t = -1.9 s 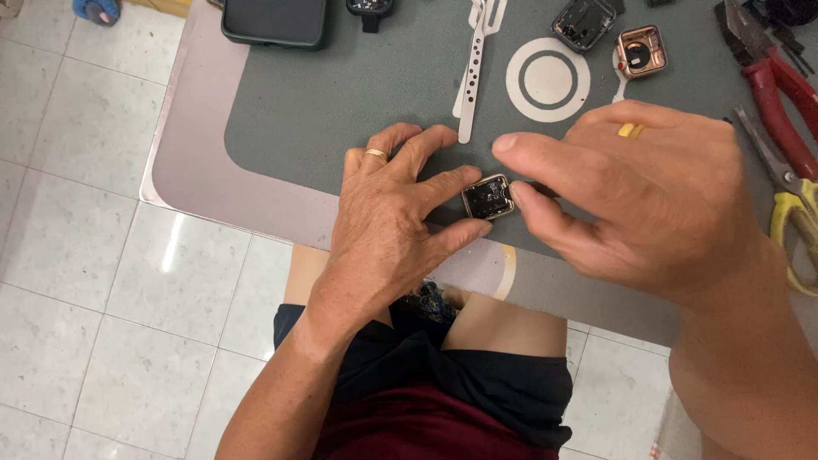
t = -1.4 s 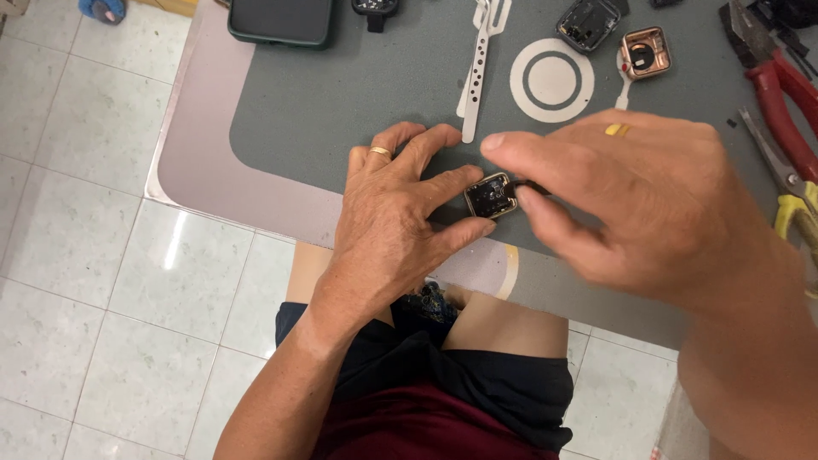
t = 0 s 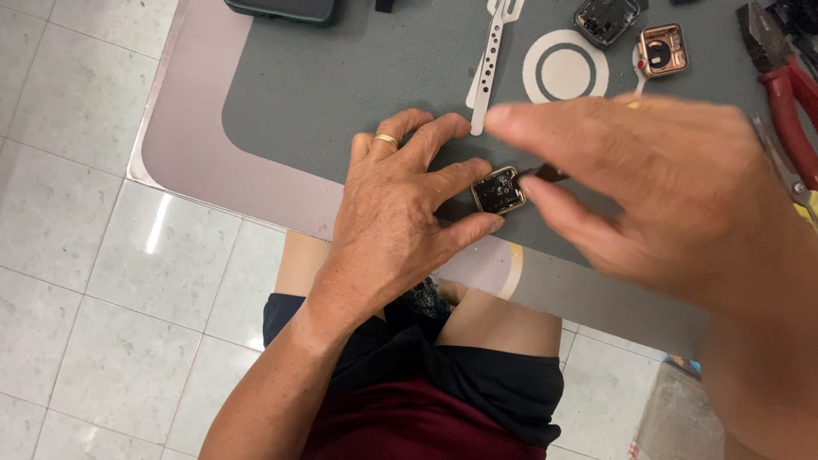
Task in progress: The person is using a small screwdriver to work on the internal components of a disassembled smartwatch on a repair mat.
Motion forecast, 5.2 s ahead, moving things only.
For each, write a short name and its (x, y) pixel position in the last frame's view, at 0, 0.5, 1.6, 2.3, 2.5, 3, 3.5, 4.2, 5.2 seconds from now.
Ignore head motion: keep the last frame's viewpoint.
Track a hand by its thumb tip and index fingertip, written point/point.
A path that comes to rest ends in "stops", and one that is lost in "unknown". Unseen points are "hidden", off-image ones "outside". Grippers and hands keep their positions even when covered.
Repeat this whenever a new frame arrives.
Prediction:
black precision screwdriver: (547, 172) (560, 171) (562, 176) (554, 175) (552, 175) (554, 175) (564, 172) (556, 172) (567, 172)
right hand: (530, 153)/(503, 121) (513, 148)/(523, 122) (513, 155)/(526, 126) (535, 157)/(502, 152) (539, 163)/(509, 128) (535, 158)/(509, 124) (514, 147)/(529, 121) (543, 160)/(511, 123) (511, 149)/(536, 115)

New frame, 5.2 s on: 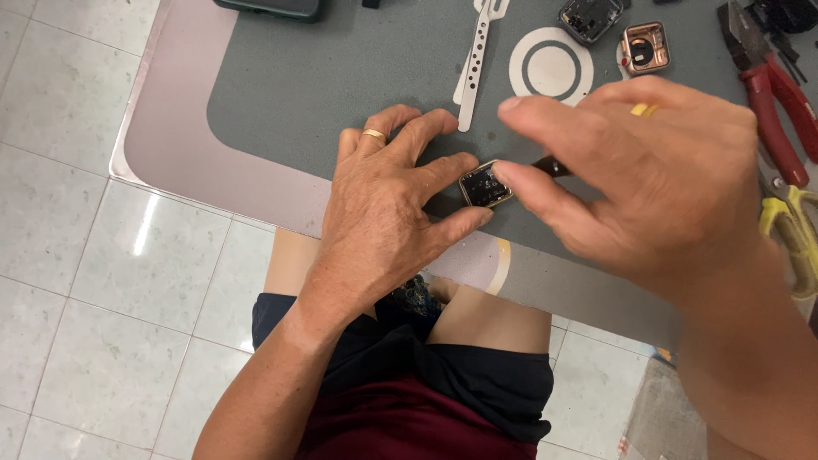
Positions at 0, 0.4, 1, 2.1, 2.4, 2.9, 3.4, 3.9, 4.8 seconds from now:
black precision screwdriver: (551, 166) (547, 164) (535, 170) (537, 172) (544, 167) (542, 169) (535, 172) (522, 177) (549, 161)
right hand: (496, 143)/(519, 109) (491, 152)/(516, 105) (486, 170)/(492, 124) (524, 143)/(503, 137) (513, 142)/(512, 120) (523, 141)/(506, 120) (526, 156)/(496, 120) (540, 157)/(486, 140) (527, 132)/(508, 113)

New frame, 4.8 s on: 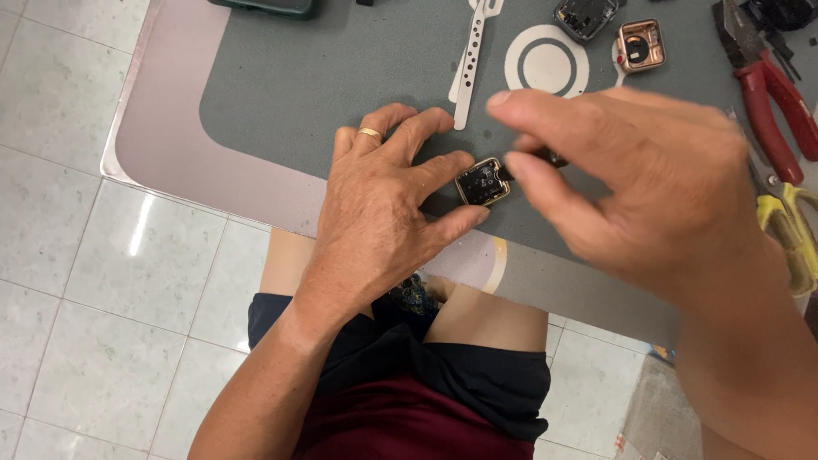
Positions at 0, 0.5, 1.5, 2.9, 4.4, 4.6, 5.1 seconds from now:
black precision screwdriver: (544, 157) (538, 163) (539, 173) outside outside outside (563, 102)
left hand: (486, 206)/(469, 168) (488, 206)/(467, 168) (483, 208)/(474, 173) (484, 229)/(472, 183) (497, 223)/(479, 175) (496, 223)/(468, 151) (451, 156)/(440, 136)
right hand: (522, 129)/(503, 109) (498, 152)/(497, 117) (496, 156)/(507, 118) outside outside outside (572, 74)/(609, 18)

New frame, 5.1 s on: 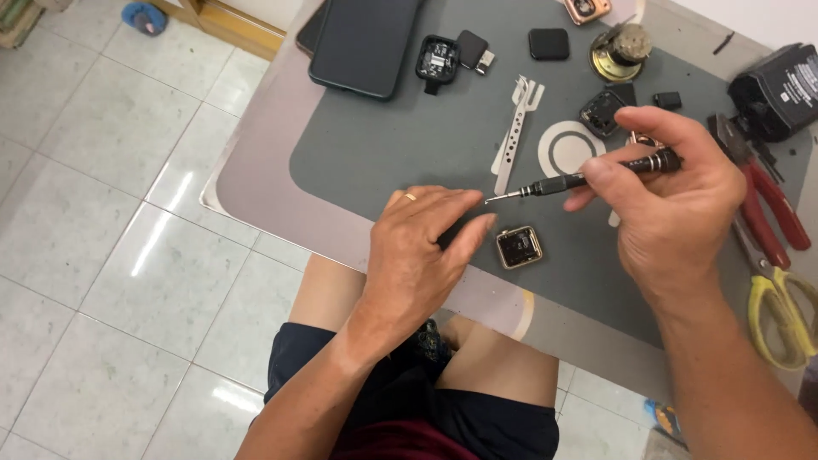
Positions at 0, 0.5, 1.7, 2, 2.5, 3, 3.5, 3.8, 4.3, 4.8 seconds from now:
black precision screwdriver: (582, 179) (564, 184) (569, 213) (576, 210) (572, 245) (563, 242) (561, 239) (560, 240) (567, 237) (558, 237)
left hand: (490, 216)/(481, 200) (469, 214)/(469, 210) (472, 218)/(474, 218) (488, 251)/(480, 212) (506, 265)/(497, 233) stops
right hand: (588, 158)/(618, 120) (564, 166)/(592, 124) (550, 205)/(590, 157) (559, 202)/(601, 149) (558, 227)/(550, 204) (542, 220)/(543, 203) (539, 216)/(537, 202) (535, 218)/(538, 201) (524, 216)/(540, 196) (534, 227)/(532, 203)

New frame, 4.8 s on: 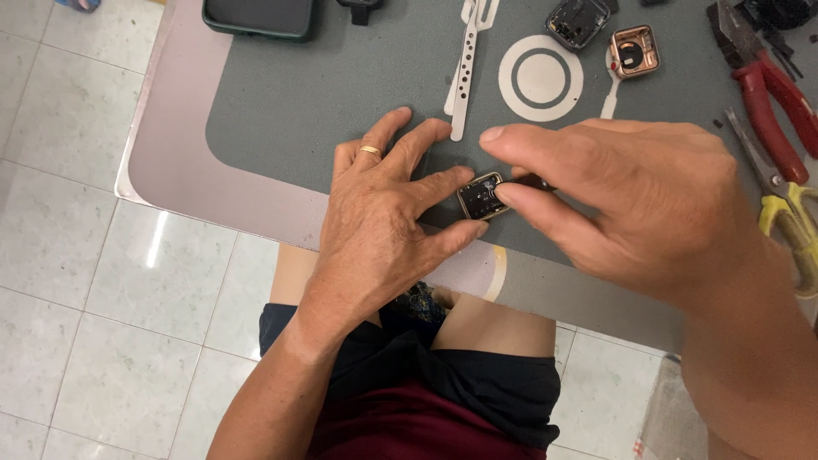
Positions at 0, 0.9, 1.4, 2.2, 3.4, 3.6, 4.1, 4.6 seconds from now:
black precision screwdriver: (534, 181) (545, 173) (543, 168) (557, 157) (517, 181) (515, 178) (531, 170) (540, 166)
right hand: (507, 171)/(500, 141) (505, 163)/(510, 128) (506, 180)/(504, 117) (515, 166)/(527, 110) (474, 163)/(478, 152) (492, 168)/(467, 136) (499, 152)/(482, 123) (502, 150)/(495, 116)

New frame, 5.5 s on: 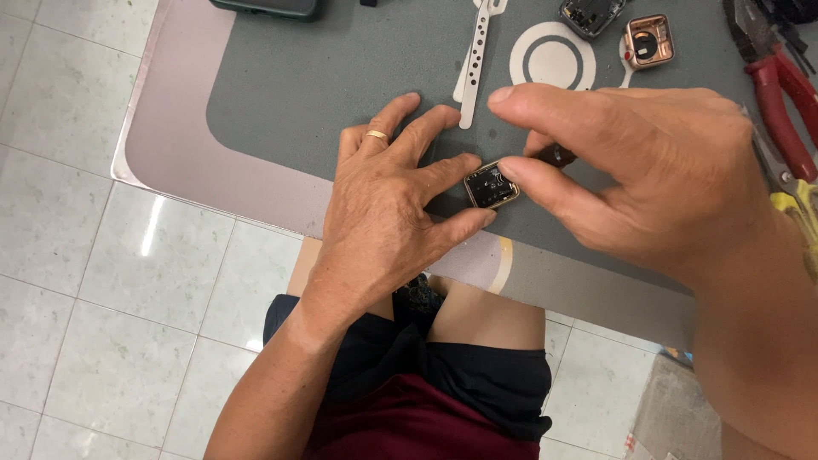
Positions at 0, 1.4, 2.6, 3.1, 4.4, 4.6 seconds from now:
black precision screwdriver: (552, 155) (550, 146) (531, 165) (541, 145) (533, 136) (531, 143)
right hand: (508, 137)/(508, 108) (519, 142)/(505, 83) (523, 135)/(481, 117) (522, 159)/(492, 76) (502, 124)/(486, 78) (532, 141)/(478, 76)

